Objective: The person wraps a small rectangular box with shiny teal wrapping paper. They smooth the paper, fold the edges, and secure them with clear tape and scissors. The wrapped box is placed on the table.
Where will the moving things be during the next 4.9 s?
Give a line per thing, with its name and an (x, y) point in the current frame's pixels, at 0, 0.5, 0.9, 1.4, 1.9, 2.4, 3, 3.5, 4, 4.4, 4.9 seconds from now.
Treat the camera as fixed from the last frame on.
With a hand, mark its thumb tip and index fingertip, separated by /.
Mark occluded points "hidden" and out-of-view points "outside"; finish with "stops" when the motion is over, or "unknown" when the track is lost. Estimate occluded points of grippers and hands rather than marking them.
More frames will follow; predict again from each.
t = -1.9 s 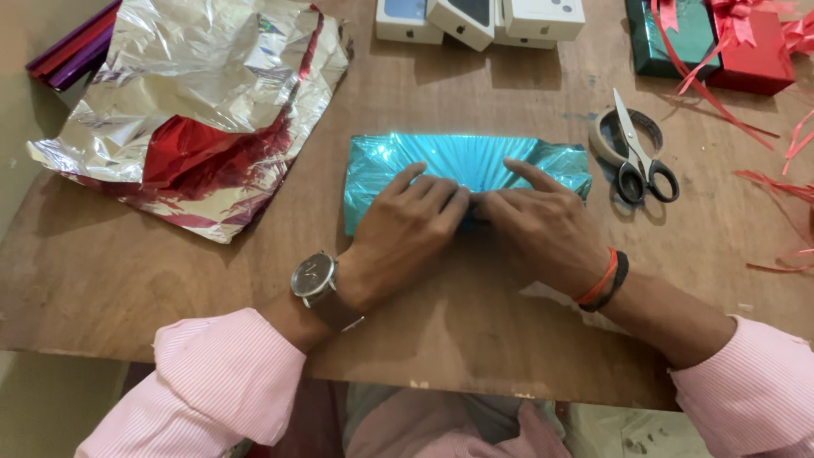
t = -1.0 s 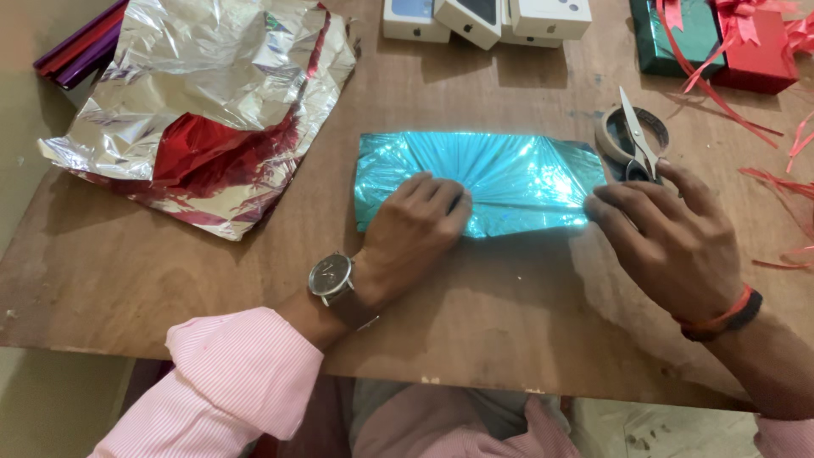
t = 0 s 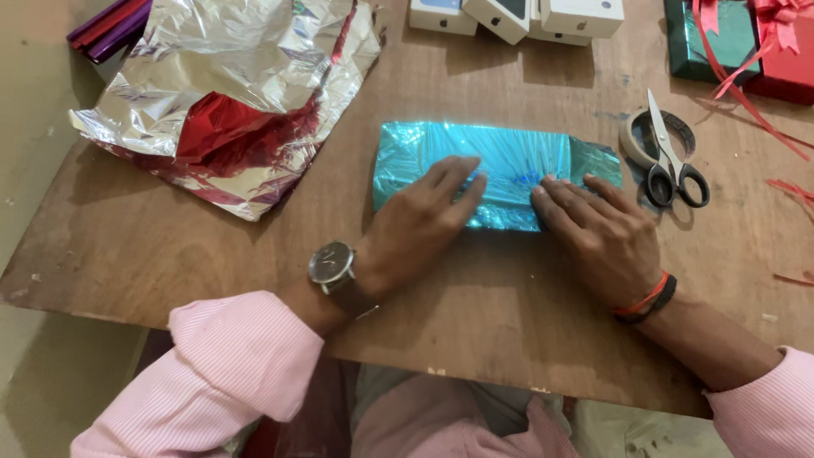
left hand: (455, 204)/(474, 172) (419, 202)/(434, 179) (413, 189)/(441, 174) (439, 172)/(444, 152) (432, 157)/(436, 144) (435, 157)/(437, 144) (418, 171)/(422, 159) (510, 207)/(525, 130) (499, 185)/(522, 153) (498, 183)/(518, 152) (492, 183)/(516, 149)
right hand: (554, 214)/(537, 188) (557, 215)/(540, 186) (580, 201)/(564, 179) (576, 173)/(577, 166) (585, 165)/(584, 153) (585, 166)/(588, 160) (573, 190)/(578, 176) (582, 183)/(575, 171) (627, 175)/(611, 166) (685, 181)/(691, 160) (568, 178)/(551, 157)

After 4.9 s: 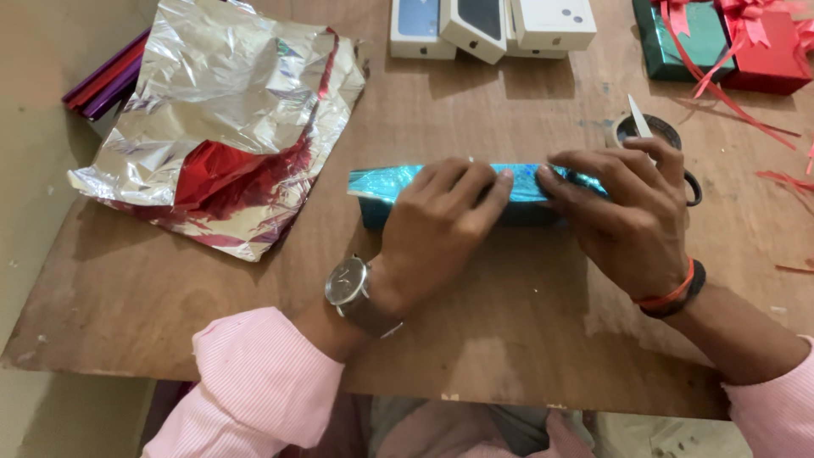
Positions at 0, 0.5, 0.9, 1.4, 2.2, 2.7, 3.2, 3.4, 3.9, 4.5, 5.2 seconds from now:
box in shiny teal wrapping paper: (481, 195) (491, 188) (502, 228) (491, 220) (489, 223) (486, 224) (479, 208) (478, 203) (469, 199) stops
left hand: (485, 202)/(506, 169) (433, 198)/(447, 170) (449, 188)/(454, 182) (445, 184)/(443, 172) (439, 185)/(441, 183) (419, 201)/(436, 185) (388, 172)/(405, 146) (495, 181)/(491, 138) (503, 214)/(490, 162) (506, 210)/(492, 162) (509, 209)/(495, 160)
right hand: (557, 193)/(539, 174) (559, 189)/(542, 170) (556, 195)/(548, 184) (530, 190)/(526, 182) (536, 193)/(530, 186) (526, 272)/(529, 194) (512, 256)/(518, 182) (506, 246)/(512, 175) (505, 238)/(513, 169) (558, 169)/(566, 147) (588, 161)/(589, 156)

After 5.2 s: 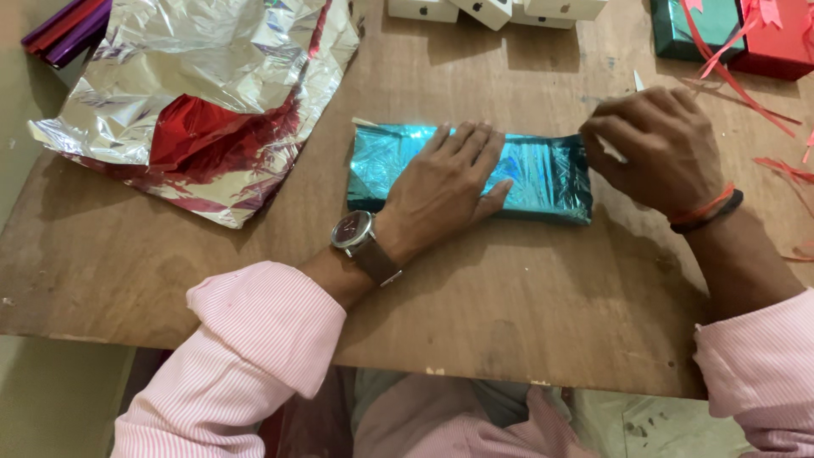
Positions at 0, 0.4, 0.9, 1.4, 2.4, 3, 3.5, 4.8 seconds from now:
black-handled scissors: (656, 135) (656, 135) (656, 135) (659, 134) (725, 170) hidden hidden (658, 110)
roll of clear tape: (650, 122) (650, 122) (650, 122) (650, 122) (648, 107) (539, 125) (532, 128) (539, 141)
left hand: (507, 183)/(495, 132) (508, 182)/(497, 131) (509, 180)/(496, 130) (501, 174)/(493, 123) (506, 166)/(490, 127) (498, 154)/(484, 128) (486, 146)/(480, 137) (483, 154)/(479, 140)
right hand: (590, 135)/(592, 130) (511, 218)/(523, 119) (502, 214)/(519, 133) (658, 95)/(677, 91) (637, 129)/(647, 119) (543, 172)/(532, 150) (549, 176)/(536, 157) (666, 80)/(638, 77)

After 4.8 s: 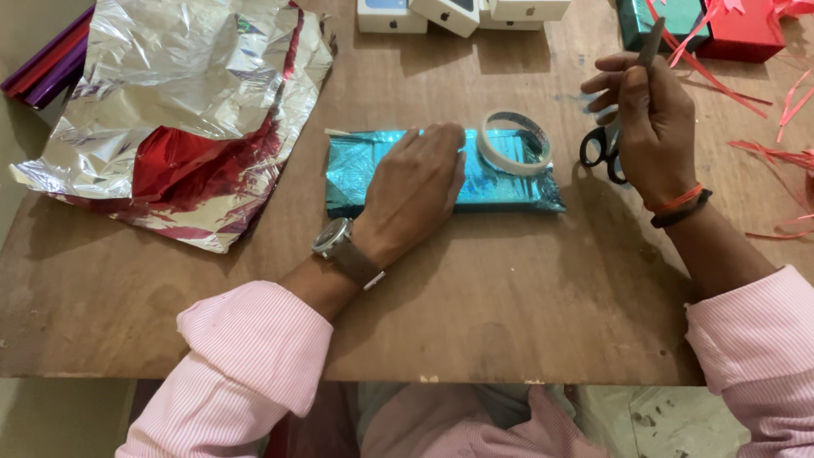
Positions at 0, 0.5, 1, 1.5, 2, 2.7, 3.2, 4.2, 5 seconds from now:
black-handled scissors: (628, 102) (609, 98) (591, 103) (589, 99) (551, 158) (556, 174) (538, 187) (537, 188) (552, 143)
right hand: (632, 72)/(605, 71) (612, 80)/(587, 75) (619, 96)/(582, 89) (583, 115)/(586, 58) (562, 173)/(557, 64) (658, 137)/(515, 116) (582, 179)/(499, 131) (551, 202)/(495, 136) (519, 175)/(518, 156)

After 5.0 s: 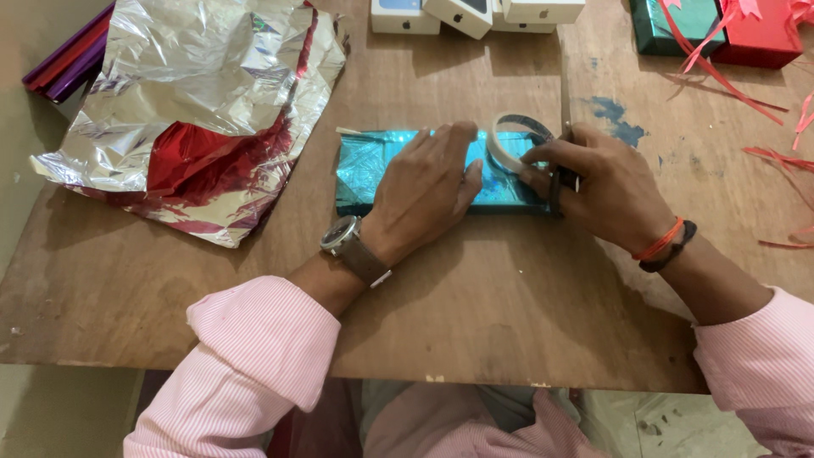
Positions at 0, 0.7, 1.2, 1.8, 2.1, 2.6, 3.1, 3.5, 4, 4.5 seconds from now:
black-handled scissors: (563, 146) (632, 110) (605, 130) (608, 140) stops
roll of clear tape: (523, 144) (604, 119) stops
left hand: (477, 163)/(469, 136) (485, 163)/(473, 139) (500, 171)/(474, 134) (496, 167)/(474, 138) (496, 169)/(475, 137) (504, 178)/(475, 135) (491, 223)/(486, 117) (497, 227)/(481, 107) (494, 228)/(479, 102) (493, 227)/(479, 98)
right hand: (529, 178)/(529, 158) (602, 146)/(609, 129) (589, 163)/(610, 110) (546, 167)/(533, 136) (513, 178)/(509, 152) (525, 175)/(525, 164) (540, 137)/(541, 129) (500, 121)/(508, 114) (490, 139)/(490, 124) (488, 148)/(484, 136)

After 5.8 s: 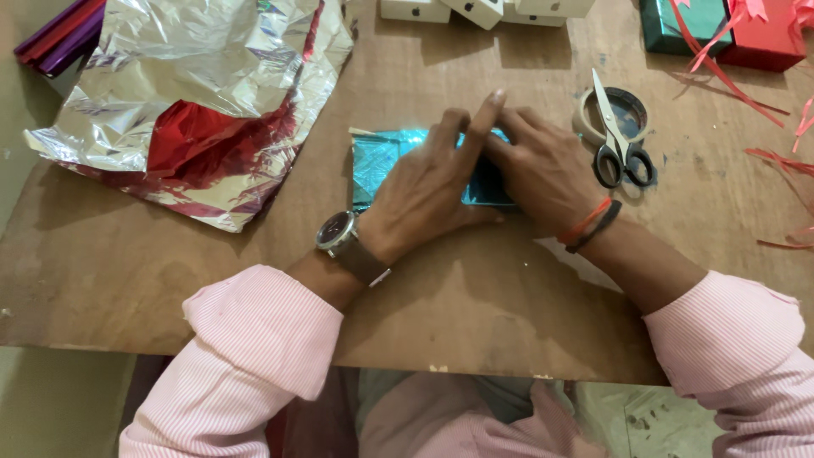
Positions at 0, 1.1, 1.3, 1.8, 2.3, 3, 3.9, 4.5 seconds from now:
box in shiny teal wrapping paper: (466, 168) (469, 168) (469, 168) (466, 168) (488, 71) (465, 90) (447, 97) (428, 77)
left hand: (497, 218)/(496, 89) (500, 219)/(504, 89) (504, 222)/(504, 90) (504, 157)/(478, 115) (488, 144)/(464, 147) (440, 92)/(451, 115) (391, 72)/(417, 90) (355, 58)/(389, 76)
right hand: (501, 160)/(481, 134) (513, 156)/(491, 140) (513, 152)/(497, 141) (480, 218)/(495, 137) (501, 145)/(554, 90) (522, 143)/(570, 71) (555, 112)/(567, 98) (555, 135)/(548, 109)

